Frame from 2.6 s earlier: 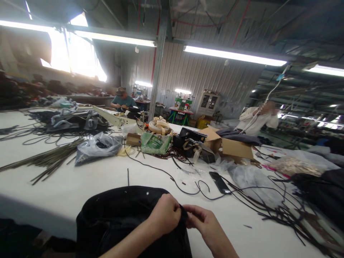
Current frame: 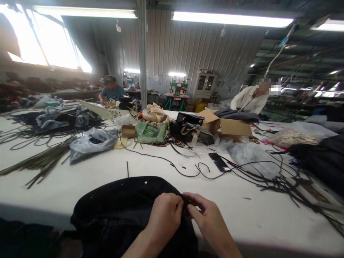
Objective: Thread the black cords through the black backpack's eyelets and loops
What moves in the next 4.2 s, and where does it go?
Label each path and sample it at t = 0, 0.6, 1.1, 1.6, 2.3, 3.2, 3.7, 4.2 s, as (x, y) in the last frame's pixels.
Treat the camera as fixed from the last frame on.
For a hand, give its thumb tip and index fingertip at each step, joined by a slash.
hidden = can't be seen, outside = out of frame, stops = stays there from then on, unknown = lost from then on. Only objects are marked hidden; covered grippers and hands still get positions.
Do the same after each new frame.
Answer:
black backpack: (129, 219) (128, 227) hidden (105, 226) (114, 228) (94, 239) outside hidden
black drawstring cord: (184, 199) (186, 199) (211, 199) (236, 198) (232, 201) (196, 208) (193, 207) (189, 205)
left hand: (180, 202)/(181, 214) (185, 203)/(178, 212) (170, 181)/(168, 179) (173, 191)/(173, 193) (169, 212)/(184, 209) (184, 224)/(180, 206) (170, 192)/(169, 196) (163, 181)/(162, 183)
right hand: (187, 204)/(182, 194) (188, 203)/(185, 199) (236, 192)/(240, 190) (300, 201)/(303, 196) (279, 182)/(282, 177) (172, 180)/(170, 182) (168, 183)/(167, 184) (167, 179)/(164, 178)

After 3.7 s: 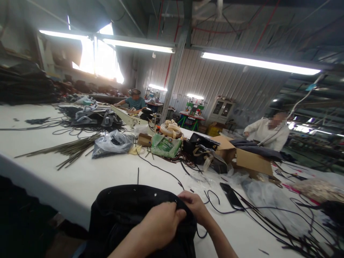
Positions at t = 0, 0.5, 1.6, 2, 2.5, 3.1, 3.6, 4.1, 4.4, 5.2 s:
black backpack: (140, 224) (135, 237) hidden (82, 237) (71, 243) (61, 253) outside stops
black drawstring cord: (201, 236) (197, 232) (156, 175) (159, 194) (157, 194) (156, 189) (155, 182) (159, 187) (158, 185) (156, 187)
left hand: (181, 211)/(178, 215) (173, 198)/(172, 200) (142, 180)/(146, 174) (152, 194)/(156, 188) (150, 197)/(154, 193) (159, 190)/(156, 188) (143, 171)/(137, 172) unknown
right hand: (178, 201)/(176, 202) (179, 196)/(174, 195) (162, 180)/(163, 187) (165, 198)/(164, 203) (159, 197)/(160, 202) (154, 195)/(152, 195) (154, 176)/(156, 184) (162, 158)/(162, 165) (159, 159)/(159, 167) (160, 160)/(155, 164)

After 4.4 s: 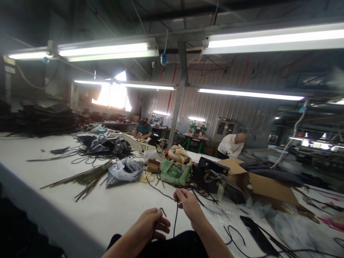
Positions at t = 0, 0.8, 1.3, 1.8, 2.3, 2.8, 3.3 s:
black backpack: (167, 249) (167, 249) (167, 249) outside outside (195, 187) (166, 224)
black drawstring cord: (176, 216) (176, 218) (176, 227) (174, 224) (174, 178) (173, 104) (191, 205)
left hand: (165, 211)/(166, 222) (178, 198)/(180, 206) (184, 199)/(185, 211) (179, 192)/(179, 203) unknown
right hand: (175, 188)/(174, 197) (178, 189)/(173, 193) (180, 190)/(174, 189) (178, 245)/(176, 233) outside (187, 137)/(182, 137) (208, 255)/(198, 251)

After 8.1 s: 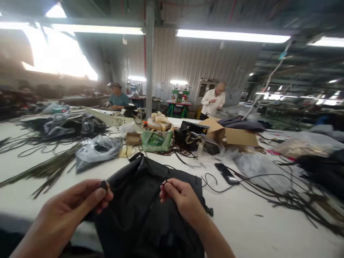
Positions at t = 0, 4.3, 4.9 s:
black drawstring cord: (161, 191) (171, 220) (165, 229)
right hand: (164, 183)/(162, 193) (188, 221)/(182, 220) (169, 226)/(168, 228)

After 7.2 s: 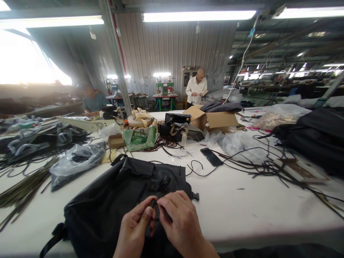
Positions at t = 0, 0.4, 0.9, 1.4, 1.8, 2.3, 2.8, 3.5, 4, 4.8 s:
black drawstring cord: (158, 205) (156, 205) (158, 207) (165, 209) (159, 204) (164, 211) (168, 225) (166, 216) (162, 217) (161, 218)
small black cord lock: (153, 204) (153, 205) (154, 208) (155, 207) (147, 203) (155, 209) (156, 210) (160, 212) (158, 212) (158, 215)
left hand: (153, 206)/(155, 198) (153, 208)/(155, 199) (155, 212)/(157, 201) (154, 211)/(157, 200) (149, 204)/(153, 196) (156, 211)/(159, 202) (155, 212)/(160, 203) (159, 215)/(162, 205) (156, 215)/(159, 205) (155, 221)/(159, 208)
right hand: (162, 204)/(159, 212) (161, 205)/(156, 208) (161, 206)/(159, 212) (165, 209)/(162, 204) (150, 223)/(146, 225) (168, 223)/(161, 227) (174, 231)/(168, 225) (172, 223)/(166, 220) (169, 223)/(162, 222) (165, 225)/(160, 228)

